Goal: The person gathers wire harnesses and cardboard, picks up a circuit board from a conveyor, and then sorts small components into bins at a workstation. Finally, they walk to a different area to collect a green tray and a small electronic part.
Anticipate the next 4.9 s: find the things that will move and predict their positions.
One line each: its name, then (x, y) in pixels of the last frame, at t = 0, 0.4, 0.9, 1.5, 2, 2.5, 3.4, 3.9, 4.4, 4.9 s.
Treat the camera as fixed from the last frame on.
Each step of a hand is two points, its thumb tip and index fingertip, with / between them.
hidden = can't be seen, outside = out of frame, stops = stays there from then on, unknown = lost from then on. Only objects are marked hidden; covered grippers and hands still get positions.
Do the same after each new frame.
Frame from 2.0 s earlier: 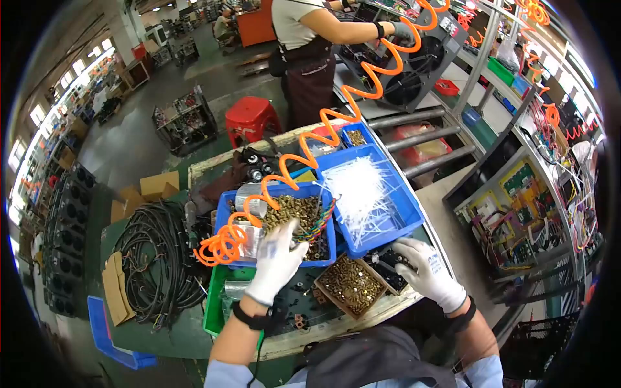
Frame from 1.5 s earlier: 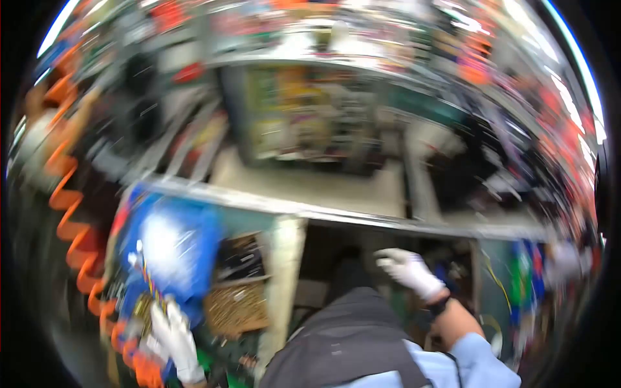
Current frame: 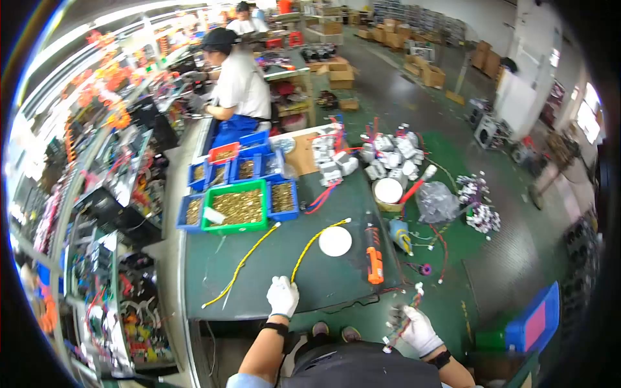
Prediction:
bundle of multicolored wire harnesses: (405, 320) (347, 295) (436, 320) (467, 277) (501, 275) (518, 238) (514, 215) (510, 224) (490, 219) (527, 191)
yellow twisted wire: (309, 246) (342, 288) (446, 308) (467, 280) (501, 276) (518, 237) hidden hidden hidden hidden
yellow twisted wire: (239, 269) (239, 269) (253, 244) (458, 284) hidden hidden hidden hidden hidden hidden
clear plastic bag of dark parts: (437, 203) (437, 203) (437, 203) (437, 203) (437, 203) (469, 165) (443, 175) stops
red twisted wire: (444, 250) (444, 250) (444, 250) (444, 250) (444, 250) (444, 250) (444, 250) (425, 210) (466, 193) (503, 155)
yellow and blue twisted wire: hidden (476, 198) (476, 198) (476, 198) (476, 198) (476, 198) (476, 198) (461, 210) (488, 205) (501, 166)
left hand: (294, 284)/(286, 285) (329, 322)/(324, 318) (248, 250)/(245, 248) (454, 292)/(451, 289) (444, 209)/(417, 203) (481, 139)/(481, 144) (457, 242)/(450, 243) (447, 235)/(442, 236) (497, 240)/(492, 239) (436, 266)/(425, 262)
right hand: (406, 307)/(396, 305) (344, 288)/(334, 286) (448, 306)/(440, 304) (470, 273)/(465, 270) (507, 269)/(502, 267) (522, 233)/(516, 229) (512, 203)/(509, 205) (510, 213)/(506, 215) (487, 210)/(481, 215) (532, 164)/(524, 163)

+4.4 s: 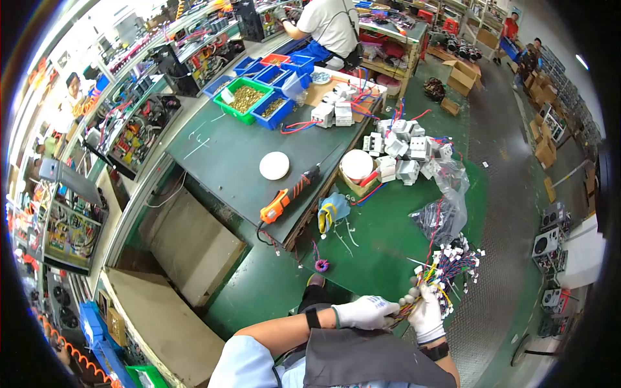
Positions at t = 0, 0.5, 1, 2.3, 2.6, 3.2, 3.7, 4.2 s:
bundle of multicolored wire harnesses: (419, 296) (482, 323) (465, 334) (220, 387) (215, 370) (365, 361) (355, 346) (390, 384)
red twisted wire: (431, 242) (506, 245) (492, 226) hidden (322, 295) (366, 261) stops
yellow and blue twisted wire: (427, 276) (492, 256) (470, 254) (199, 323) hidden hidden hidden hidden
purple wire-wound ring with lead: (321, 265) hidden hidden (197, 377) (198, 339) (359, 356) (359, 326) hidden
left hand: (392, 323)/(391, 316) (330, 272)/(325, 257) (367, 354)/(366, 353) (186, 384)/(199, 387) (181, 330)/(200, 334) (264, 255)/(269, 260) (304, 308)/(297, 302) (339, 367)/(344, 367)
right hand: (426, 283)/(416, 281) (525, 299)/(516, 284) (511, 301)/(498, 316) (216, 383)/(220, 374) (227, 369)/(227, 362) (361, 366)/(354, 362) (357, 342)/(351, 332) (389, 384)/(376, 380)

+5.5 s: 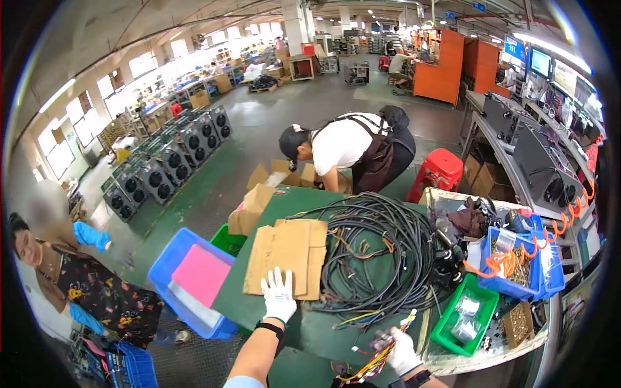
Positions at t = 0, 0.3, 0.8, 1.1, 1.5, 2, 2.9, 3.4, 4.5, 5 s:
bundle of multicolored wire harnesses: (383, 351) (366, 327) (347, 302) (351, 322) (334, 374) outside outside hidden hidden hidden
flattened cardboard sheets: (286, 258) (287, 230) (213, 285) (196, 349) outside hidden hidden hidden hidden hidden
left hand: (291, 297)/(287, 271) (292, 267)/(290, 245) (208, 330)/(198, 320) (197, 387)/(194, 377) outside unknown
right hand: (393, 328)/(390, 332) (371, 307)/(367, 310) (361, 280)/(357, 282) (361, 292)/(358, 299) (327, 378)/(325, 376) outside outside unknown

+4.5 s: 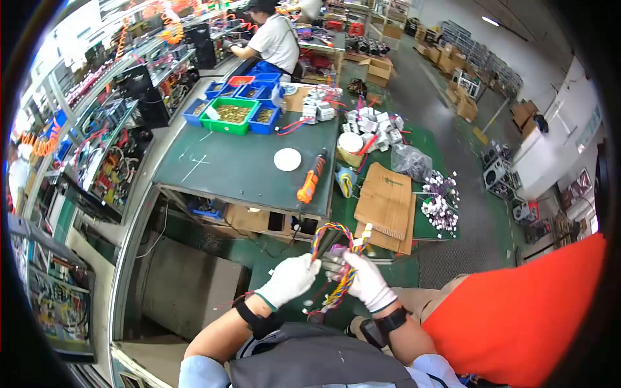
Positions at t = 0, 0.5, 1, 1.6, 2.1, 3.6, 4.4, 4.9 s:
bundle of multicolored wire harnesses: (342, 262) (244, 242) (174, 190) (156, 170) (133, 237) (138, 231) (134, 243) (110, 260)
purple wire-wound ring with lead: (337, 251) (226, 228) (160, 190) hidden hidden hidden hidden hidden
left hand: (317, 263)/(310, 268) (204, 267)/(211, 265) (170, 235)/(174, 224) (140, 287)/(137, 288) unknown
right hand: (349, 254)/(337, 252) (247, 228)/(247, 229) (171, 180)/(173, 174) (148, 146)/(151, 154) (130, 235)/(132, 236) (133, 245)/(135, 236) (137, 253)/(137, 244) (118, 263)/(113, 246)

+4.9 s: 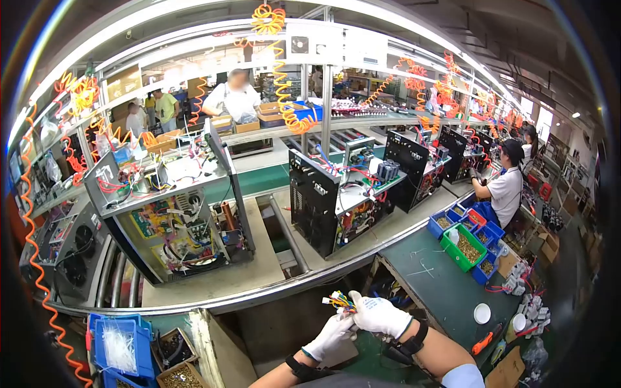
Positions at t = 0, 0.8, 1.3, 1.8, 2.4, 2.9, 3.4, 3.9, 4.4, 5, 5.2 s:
bundle of multicolored wire harnesses: (346, 306) (359, 299) (362, 302) (365, 299) (369, 306) (367, 311) (364, 308) (365, 316) (400, 324) (388, 313) (372, 319)
white zip tie: hidden (359, 281) (365, 299) (370, 289) (370, 299) (369, 296) hidden hidden hidden hidden hidden
left hand: (358, 317)/(356, 323) (353, 296)/(366, 295) (363, 303)/(366, 312) (360, 310)/(363, 311) (367, 311)/(370, 301) (365, 298)/(369, 293) (369, 299)/(353, 278) (369, 303)/(366, 296) (398, 324)/(403, 319) (393, 333)/(393, 331) (341, 333)/(341, 326)
right hand: (355, 315)/(355, 296) (367, 307)/(382, 262) (362, 310)/(360, 294) (370, 300)/(370, 284) (373, 302)/(369, 293) (372, 301)/(368, 294) (372, 302)/(368, 295) (368, 311)/(364, 303) (398, 314)/(393, 311) (385, 314)/(387, 305) (374, 319)/(372, 320)

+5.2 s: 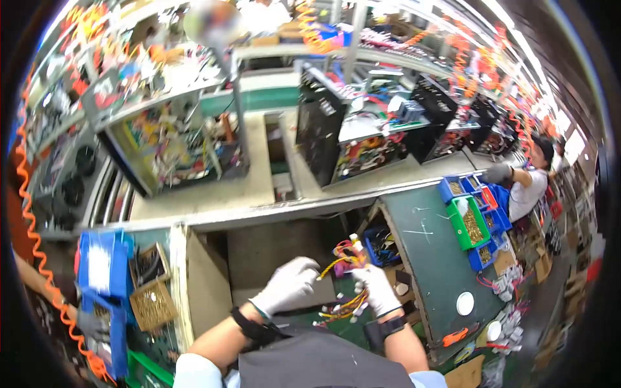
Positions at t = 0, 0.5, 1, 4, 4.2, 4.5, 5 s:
bundle of multicolored wire harnesses: (353, 272) (309, 283) (293, 294) hidden (256, 77) (275, 15) outside
purple wire-wound ring with lead: hidden hidden hidden hidden hidden (245, 39) outside
green circuit board on metal plate: hidden outside outside hidden (172, 42) stops
left hand: (315, 279)/(317, 271) (214, 285)/(218, 283) outside unknown
right hand: (355, 272)/(354, 272) (311, 281)/(317, 287) (293, 291)/(299, 294) unknown

